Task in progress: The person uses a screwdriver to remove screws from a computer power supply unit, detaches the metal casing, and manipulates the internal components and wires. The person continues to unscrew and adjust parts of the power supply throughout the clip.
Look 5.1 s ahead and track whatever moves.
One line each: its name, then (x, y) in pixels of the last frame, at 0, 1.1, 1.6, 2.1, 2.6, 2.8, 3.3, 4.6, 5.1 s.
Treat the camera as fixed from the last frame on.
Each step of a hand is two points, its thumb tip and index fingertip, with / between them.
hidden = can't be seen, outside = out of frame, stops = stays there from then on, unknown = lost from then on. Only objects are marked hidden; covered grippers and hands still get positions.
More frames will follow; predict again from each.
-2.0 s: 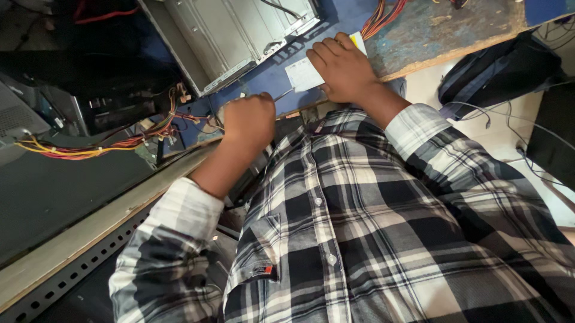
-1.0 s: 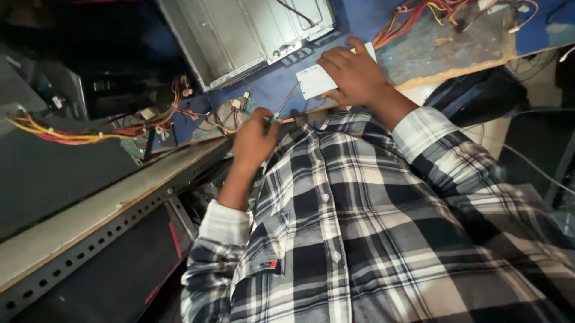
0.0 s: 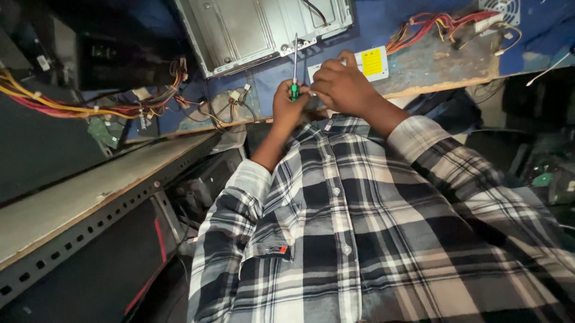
green-handled screwdriver: (295, 79) (313, 74) (317, 76) (280, 102) (295, 88) (296, 86) (295, 84) (280, 98) (279, 96)
silver power supply unit with attached wires: (349, 70) (358, 68) (358, 70) (347, 76) (343, 79) stops
left hand: (313, 87)/(303, 75) (332, 96)/(313, 63) (330, 98)/(315, 67) (287, 118)/(293, 106) (306, 107)/(305, 98) (311, 104)/(308, 96) (300, 109)/(302, 89) (279, 101)/(276, 94) (277, 100)/(277, 92)
right hand: (316, 95)/(319, 90) (344, 94)/(331, 60) (346, 94)/(326, 75) (332, 97)/(315, 79) (328, 99)/(309, 82) (331, 100)/(311, 82) (328, 100)/(310, 81) stops

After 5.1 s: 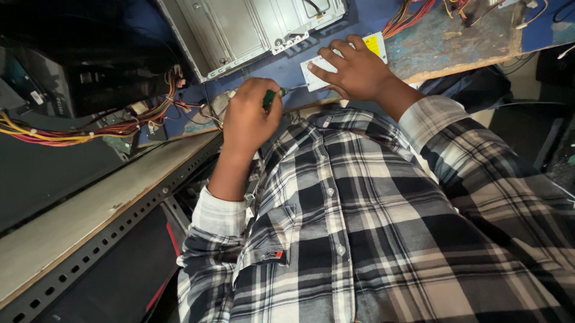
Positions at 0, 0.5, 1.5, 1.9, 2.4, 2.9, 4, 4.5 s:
green-handled screwdriver: (279, 92) (302, 77) (289, 60) (289, 80) (286, 55) (268, 65) (269, 72) (300, 90)
left hand: (277, 96)/(276, 88) (319, 73)/(310, 63) (292, 52)/(285, 38) (313, 76)/(289, 72) (276, 49)/(280, 29) (283, 45)/(260, 53) (284, 53)/(274, 59) (304, 93)/(303, 83)

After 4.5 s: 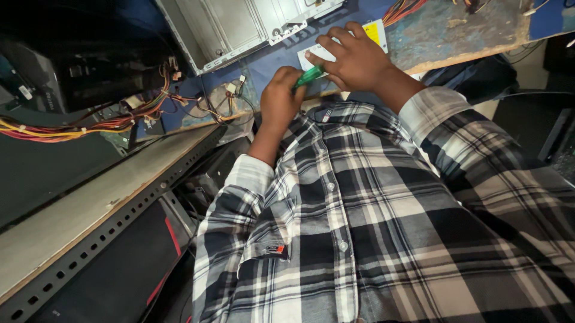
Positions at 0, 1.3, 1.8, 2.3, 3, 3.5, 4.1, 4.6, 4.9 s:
green-handled screwdriver: (299, 82) (310, 73) (332, 59) (348, 46) (362, 47) (357, 48) (339, 55) (330, 59) (322, 62)
silver power supply unit with attached wires: (344, 51) (356, 51) (366, 49) (372, 41) (383, 49) (378, 49) (365, 49) (361, 52) (357, 54)
left hand: (304, 85)/(303, 74) (335, 78)/(317, 42) (363, 70)/(345, 28) (374, 64)/(359, 19) (390, 67)/(373, 24) (384, 68)/(368, 23) (365, 74)/(351, 33) (356, 78)/(341, 37) (349, 80)/(333, 41)
right hand: (329, 75)/(308, 56) (345, 75)/(331, 40) (377, 68)/(373, 46) (378, 58)/(378, 46) (383, 75)/(378, 18) (377, 72)/(375, 20) (440, 52)/(444, 38) (378, 73)/(381, 64) (373, 67)/(375, 60)

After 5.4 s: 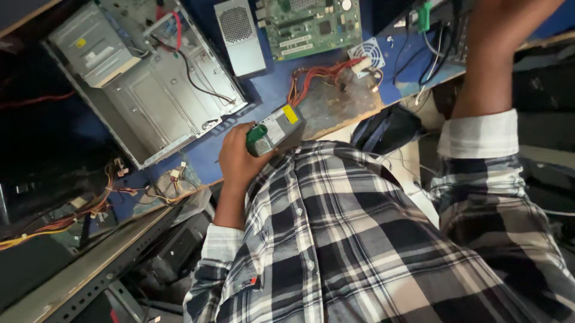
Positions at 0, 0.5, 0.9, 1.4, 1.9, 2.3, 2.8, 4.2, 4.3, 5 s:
green-handled screwdriver: (251, 138) (249, 141) (242, 160) (255, 169) (267, 176) (267, 175) (262, 159) (285, 103) (284, 101) (387, 88)
silver power supply unit with attached wires: (277, 130) (278, 132) (272, 142) (276, 143) (288, 142) (290, 143) (286, 130) (281, 121) (281, 121) (285, 118)
left hand: (274, 149)/(253, 124) (268, 154)/(253, 128) (255, 173)/(240, 148) (261, 172)/(251, 157) (269, 172)/(268, 162) (268, 168)/(272, 158) (265, 154)/(268, 140) (266, 135)/(253, 125) (268, 135)/(256, 126) (295, 124)/(285, 91)

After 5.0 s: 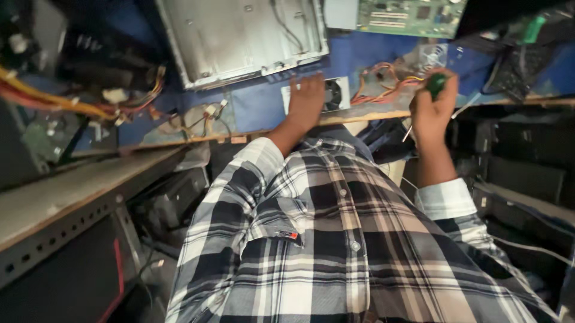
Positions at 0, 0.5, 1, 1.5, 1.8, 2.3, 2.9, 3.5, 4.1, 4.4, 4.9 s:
green-handled screwdriver: (429, 97) (380, 118) (341, 58) (338, 83) (362, 75) (349, 102) (380, 92) (365, 102) (356, 102) (349, 92) (344, 84)
silver power supply unit with attached wires: (316, 97) (292, 107) (304, 83) (316, 98) (319, 89) (310, 95) (296, 91) (297, 92) (298, 90) (298, 89) (296, 86)
left hand: (317, 108)/(322, 71) (292, 114)/(305, 94) (296, 90)/(323, 109) (293, 115)/(318, 136) (293, 101)/(329, 116) (291, 126)/(278, 86) (280, 121)/(266, 86) (283, 122)/(267, 84) (287, 121)/(268, 82) (323, 108)/(325, 85) (327, 95)/(332, 87)
right hand: (419, 89)/(432, 75) (363, 115)/(369, 104) (322, 101)/(312, 44) (329, 118)/(319, 93) (340, 87)/(332, 71) (339, 89)/(337, 89) (392, 82)/(379, 86) (362, 96)/(358, 95) (350, 101)/(349, 94) (337, 99)/(338, 91) (343, 82)/(338, 94)

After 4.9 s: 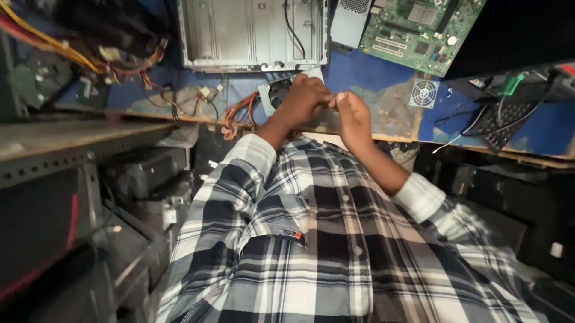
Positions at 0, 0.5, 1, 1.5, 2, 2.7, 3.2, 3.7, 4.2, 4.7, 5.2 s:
green-handled screwdriver: (340, 99) (334, 104) (339, 93) (350, 90) (340, 88) (337, 81) (337, 78) (328, 78) (329, 81) (327, 92) (325, 90)
silver power supply unit with attached wires: (295, 92) (294, 93) (298, 93) (300, 89) (298, 85) (295, 87) (293, 87) (289, 87) (287, 88) stops
left hand: (323, 107)/(329, 101) (303, 112)/(303, 78) (306, 111)/(308, 78) (306, 108)/(309, 75) (328, 102)/(324, 75) (338, 92)/(337, 69) (335, 88)/(327, 74) (327, 90)/(324, 73) (325, 95)/(326, 73) (317, 95)/(319, 78) (316, 95)/(314, 81)
right hand: (339, 97)/(332, 107) (347, 100)/(347, 116) (338, 91)/(349, 91) (360, 98)/(356, 94) (351, 88)/(332, 80) (341, 86)/(340, 75) (333, 92)/(337, 78) (328, 91)/(330, 72) (326, 91)/(327, 76) (328, 100)/(318, 81) (324, 101)/(319, 81)

